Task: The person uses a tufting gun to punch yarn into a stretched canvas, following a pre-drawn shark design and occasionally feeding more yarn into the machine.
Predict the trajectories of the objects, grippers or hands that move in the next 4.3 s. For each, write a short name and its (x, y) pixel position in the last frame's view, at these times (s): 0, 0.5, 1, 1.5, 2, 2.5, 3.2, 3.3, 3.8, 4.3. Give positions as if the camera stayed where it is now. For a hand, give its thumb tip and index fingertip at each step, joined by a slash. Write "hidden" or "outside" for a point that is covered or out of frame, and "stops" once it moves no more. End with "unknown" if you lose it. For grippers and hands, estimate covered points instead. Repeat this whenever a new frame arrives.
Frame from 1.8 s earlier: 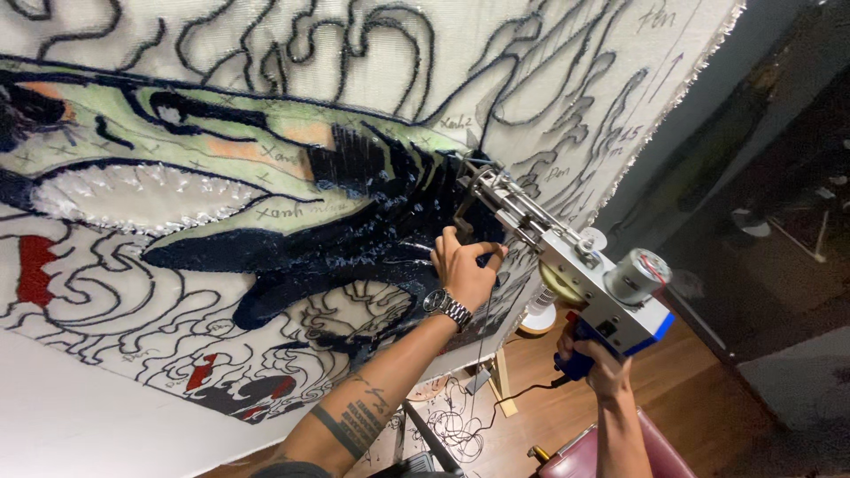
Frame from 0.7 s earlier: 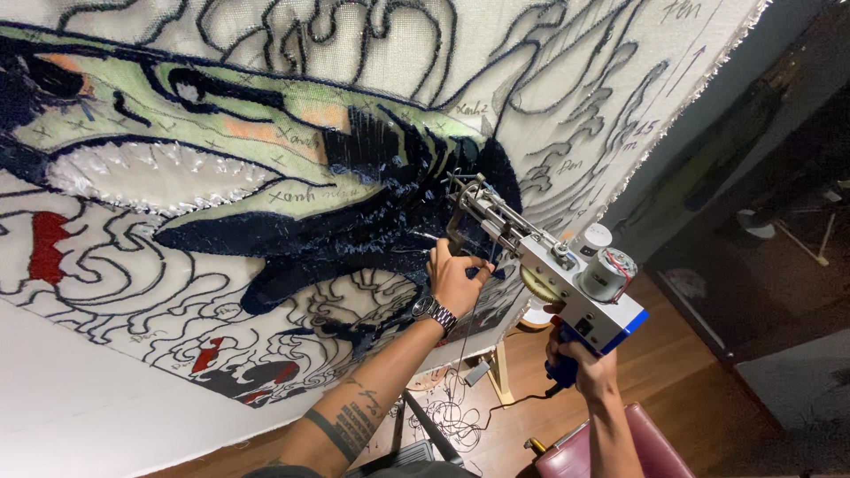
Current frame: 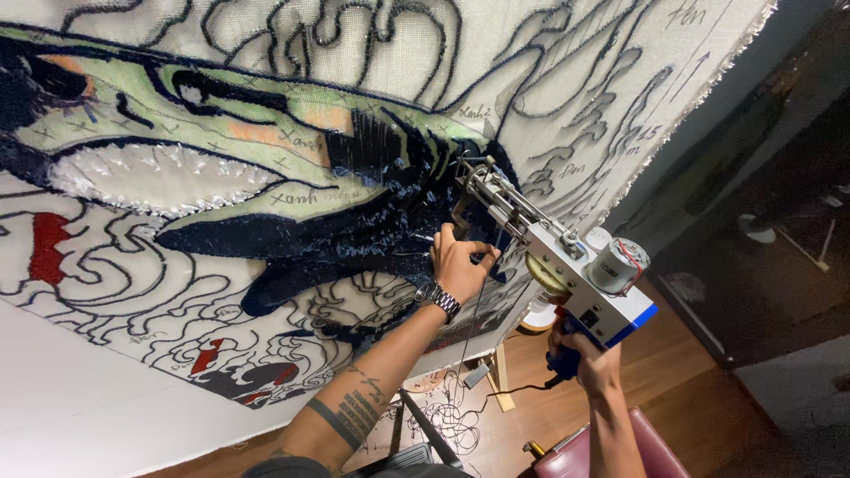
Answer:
silver and blue tufting gun: (568, 271) (553, 246) (523, 247) (534, 241) (532, 239) (528, 237) (530, 233) (531, 232) (530, 232) (564, 257)
left hand: (498, 252)/(491, 250) (486, 234)/(480, 230) (477, 225)/(463, 216) (475, 223)/(453, 204) (473, 222)/(449, 200) (471, 220)/(447, 196) (473, 218)/(449, 194) (473, 217)/(448, 193) (479, 215)/(452, 192) (499, 226)/(488, 226)
right hand: (564, 337)/(555, 309) (540, 312)/(533, 296) (547, 303)/(553, 303) (533, 295)/(531, 292) (522, 299)/(524, 305) (525, 295)/(535, 294) (523, 294)/(530, 293) (524, 292)/(529, 289) (528, 291)/(538, 277) (543, 311)/(546, 317)

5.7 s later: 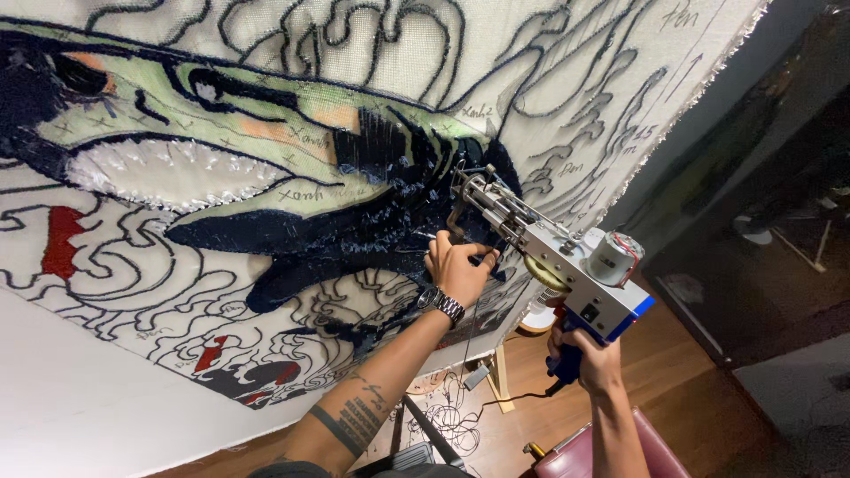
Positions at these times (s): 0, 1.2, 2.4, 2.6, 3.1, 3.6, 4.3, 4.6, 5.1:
silver and blue tufting gun: (563, 268) (552, 273) (525, 261) (516, 262) (489, 255) (497, 262) (500, 257) stops
left hand: (496, 252)/(488, 253) (483, 263)/(477, 263) (464, 248)/(457, 246) (452, 242)/(445, 239) (442, 236)/(432, 228) (437, 228)/(424, 219) (439, 221)/(425, 208) stops
right hand: (565, 332)/(554, 308) (553, 333)/(540, 314) (510, 316)/(513, 312) (492, 312)/(498, 308) (490, 309)/(493, 309) (472, 314)/(476, 314) (476, 310)/(472, 297) stops

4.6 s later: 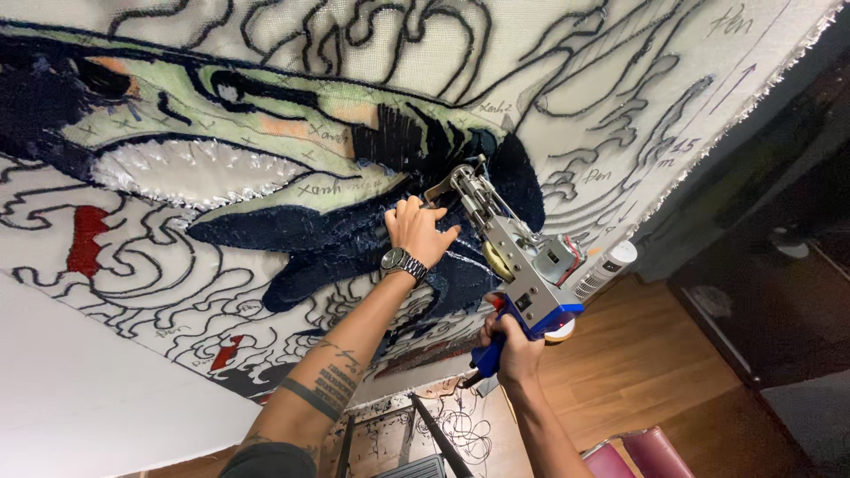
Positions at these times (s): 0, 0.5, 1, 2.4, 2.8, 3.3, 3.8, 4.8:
silver and blue tufting gun: (521, 266) (523, 264) (525, 263) (534, 251) (537, 247) (538, 246) (546, 249) (548, 245)
left hand: (457, 229)/(443, 212) (461, 229)/(446, 210) (463, 226)/(447, 207) (470, 219)/(454, 200) (470, 216)/(453, 196) (471, 214)/(453, 195) stops
right hand: (491, 323)/(489, 303) (493, 321)/(490, 305) (498, 319)/(496, 302) (510, 312)/(514, 314) (514, 313)/(520, 313) (512, 309)/(518, 309) (517, 308)/(525, 296) (523, 302)/(524, 297)

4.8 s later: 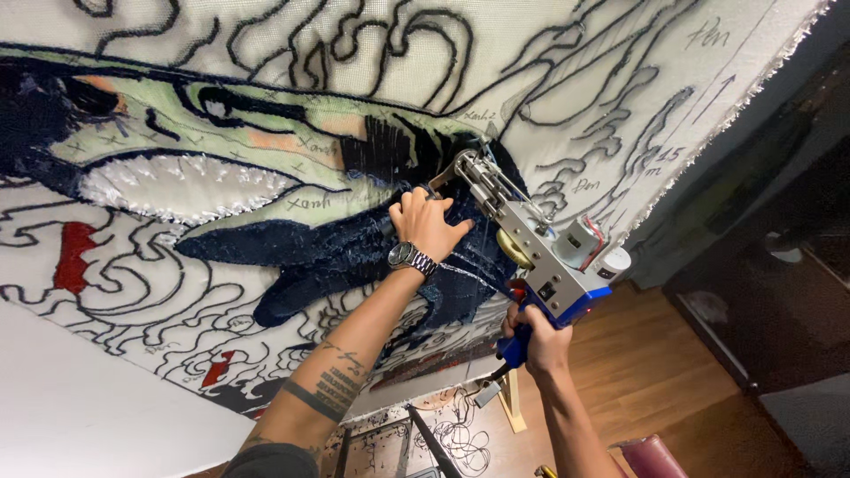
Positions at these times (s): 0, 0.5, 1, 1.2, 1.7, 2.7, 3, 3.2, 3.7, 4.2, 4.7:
silver and blue tufting gun: (539, 255) (539, 248) (541, 244) (543, 241) (557, 259) (598, 307) (574, 307) (565, 302) (554, 293) (521, 279) (523, 276)
left hand: (469, 225)/(450, 203) (469, 219)/(451, 198) (471, 217)/(451, 194) (474, 216)/(452, 193) (506, 231)/(492, 218) (518, 269)/(511, 269) (503, 279)/(492, 282) (497, 279)/(488, 282) (490, 273)/(480, 277) (470, 259)/(462, 257) (463, 254)/(447, 240)
right hand: (515, 313)/(516, 308) (512, 309)/(517, 313) (529, 312)/(530, 318) (532, 308)/(535, 315) (534, 316)/(536, 315) (583, 373)/(577, 348) (571, 372)/(563, 360) (558, 368)/(554, 353) (547, 353)/(544, 339) (533, 337)/(542, 342) (502, 336)/(515, 336)

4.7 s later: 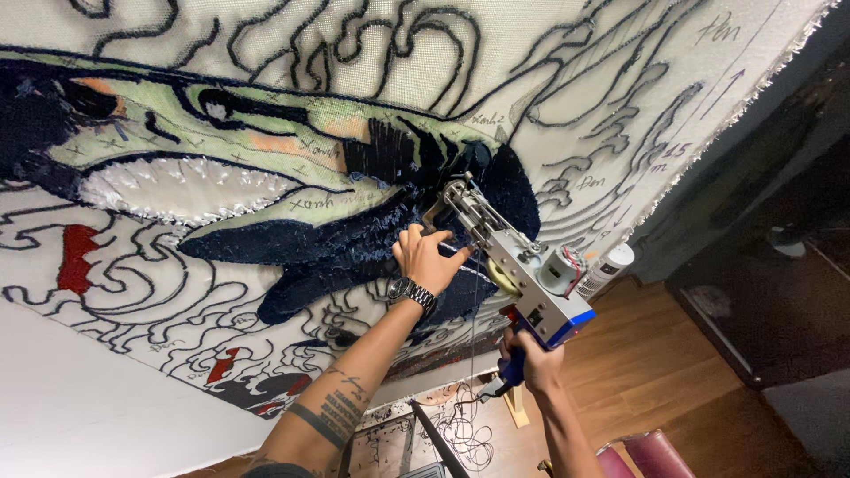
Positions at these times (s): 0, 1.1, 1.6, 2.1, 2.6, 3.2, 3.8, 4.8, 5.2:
silver and blue tufting gun: (526, 274) (528, 272) (526, 268) (530, 266) (531, 258) (537, 248) (537, 248) (541, 247) (544, 242)
left hand: (466, 252)/(449, 237) (472, 250)/(448, 225) (471, 244)/(446, 219) (474, 242)/(449, 217) (476, 235)/(450, 210) (477, 229)/(452, 203) (479, 225)/(453, 199) stops
right hand: (506, 334)/(519, 334) (507, 333)/(505, 315) (500, 330)/(499, 317) (505, 325)/(502, 315) (508, 325)/(509, 315) (519, 318)/(521, 325) (518, 315)/(524, 322) (518, 314)/(521, 315) (529, 314)/(532, 320)

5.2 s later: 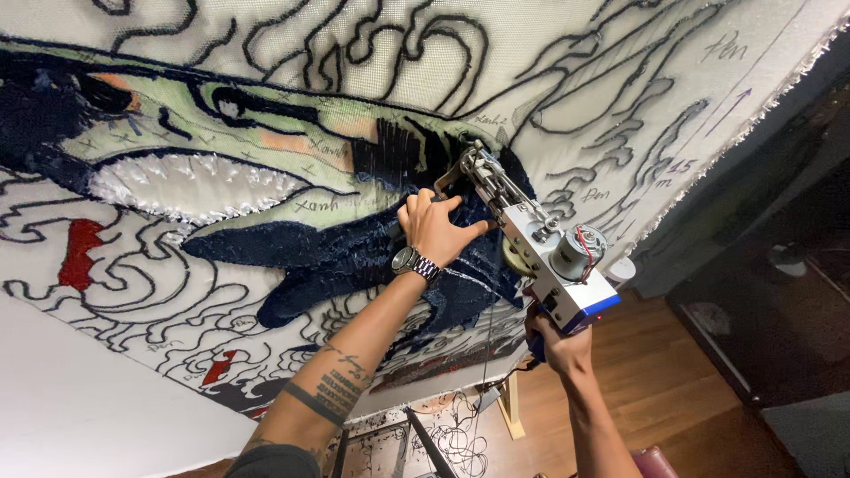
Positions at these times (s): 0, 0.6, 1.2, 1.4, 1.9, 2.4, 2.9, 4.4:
silver and blue tufting gun: (547, 252) (546, 248) (553, 254) (551, 252) (555, 250) (561, 251) (575, 274) (569, 317)
left hand: (486, 228)/(459, 201) (484, 226)/(458, 198) (492, 228)/(465, 199) (494, 225)/(463, 195) (496, 220)/(463, 189) (507, 226)/(481, 198) (509, 229)/(501, 225) (504, 287)/(494, 287)
right hand: (531, 324)/(534, 330) (531, 320)/(532, 330) (521, 320)/(525, 317) (522, 319)/(524, 318) (526, 315)/(524, 318) (533, 314)/(532, 320) (551, 346)/(550, 326) (567, 383)/(566, 381)

